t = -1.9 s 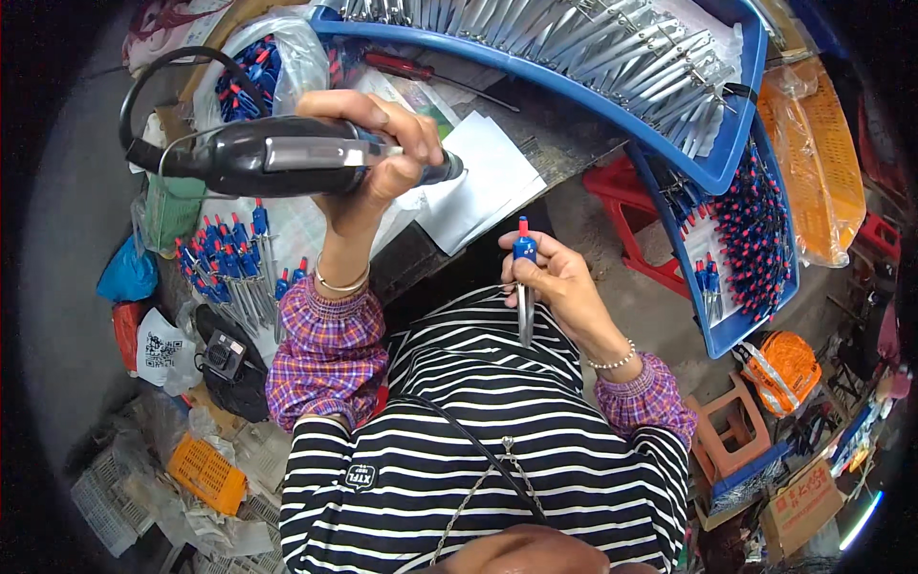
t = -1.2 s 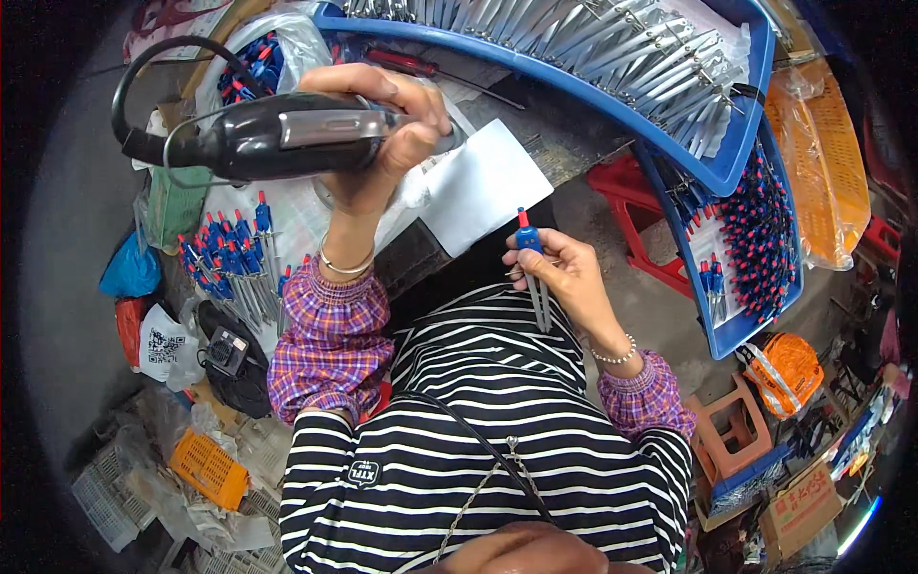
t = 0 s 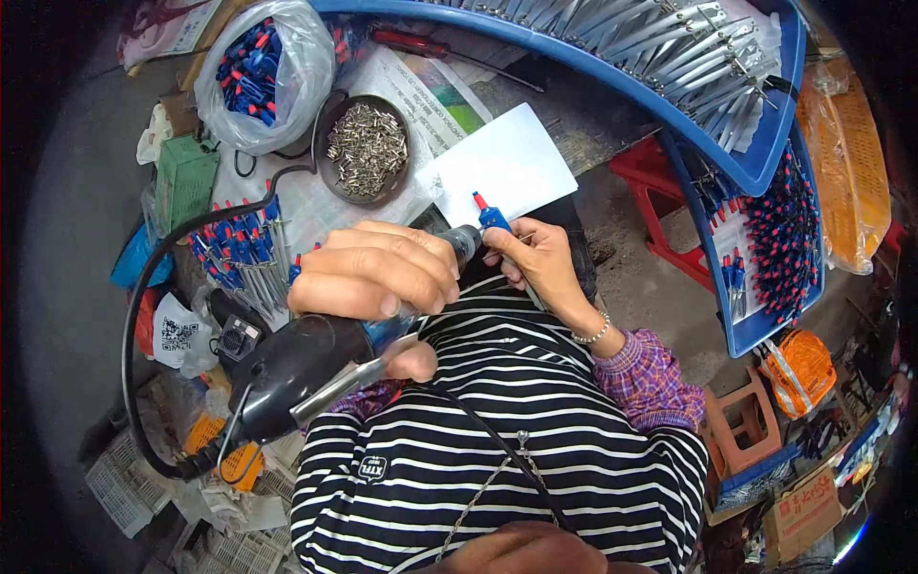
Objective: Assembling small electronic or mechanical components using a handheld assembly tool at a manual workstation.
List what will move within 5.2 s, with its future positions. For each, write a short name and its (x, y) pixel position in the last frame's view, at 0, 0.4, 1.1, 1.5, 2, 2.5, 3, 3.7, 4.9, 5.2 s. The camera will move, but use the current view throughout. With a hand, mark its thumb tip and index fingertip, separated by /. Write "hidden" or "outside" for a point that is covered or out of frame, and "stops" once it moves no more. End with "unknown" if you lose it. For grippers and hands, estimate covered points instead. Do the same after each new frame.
black electric screwdriver: (344, 344) (345, 332) (353, 341) (358, 346) (373, 341) (268, 349) (312, 255) (317, 247) (297, 263) (276, 335)
metal drawing compass with blue and red head: (505, 241) (507, 245) (508, 243) (503, 243) (501, 245) (495, 264) (480, 264) (482, 265) (490, 257) (492, 264)
right hand: (489, 234)/(492, 250) (492, 230)/(489, 244) (500, 230)/(486, 244) (496, 231)/(484, 248) (494, 235)/(480, 252) (512, 254)/(470, 243) (473, 273)/(462, 244) (478, 263)/(466, 238) (496, 265)/(477, 236) (497, 278)/(492, 232)

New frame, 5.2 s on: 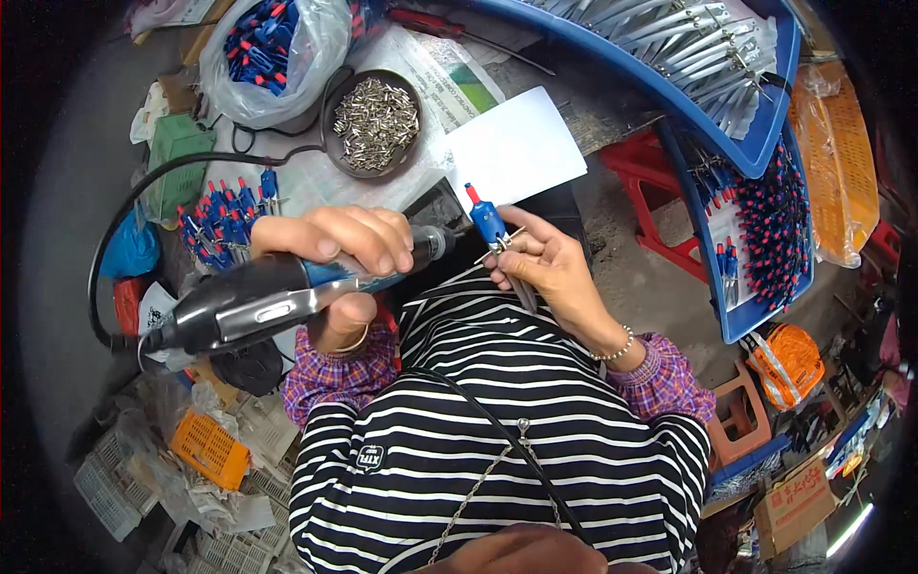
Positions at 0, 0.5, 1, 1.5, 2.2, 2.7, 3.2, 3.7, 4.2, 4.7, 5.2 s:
black electric screwdriver: (287, 294) (318, 305) (361, 307) (374, 288) (427, 313) (398, 273) (385, 293) (388, 268) (463, 289) (425, 252) (288, 280)
metal drawing compass with blue and red head: (498, 244) (501, 233) (497, 221) (493, 227) (489, 229) (490, 226) (490, 224) (488, 225) (490, 225) (476, 214) (559, 224)
left hand: (355, 313)/(325, 247) (400, 340)/(344, 264) (452, 342)/(392, 260) (467, 335)/(417, 249) (513, 317)/(461, 279) (493, 288)/(444, 226) (466, 313)/(404, 246) (468, 313)/(407, 231) (539, 292)/(508, 238) (487, 267)/(434, 214) (274, 321)/(237, 262)
right hand: (504, 256)/(498, 212) (499, 240)/(484, 236) (493, 231)/(490, 244) (489, 238)/(482, 247) (483, 243)/(479, 251) (483, 239)/(478, 254) (484, 237)/(483, 253) (484, 237)/(480, 251) (481, 239)/(477, 245) (471, 227)/(465, 235) (562, 240)/(549, 223)

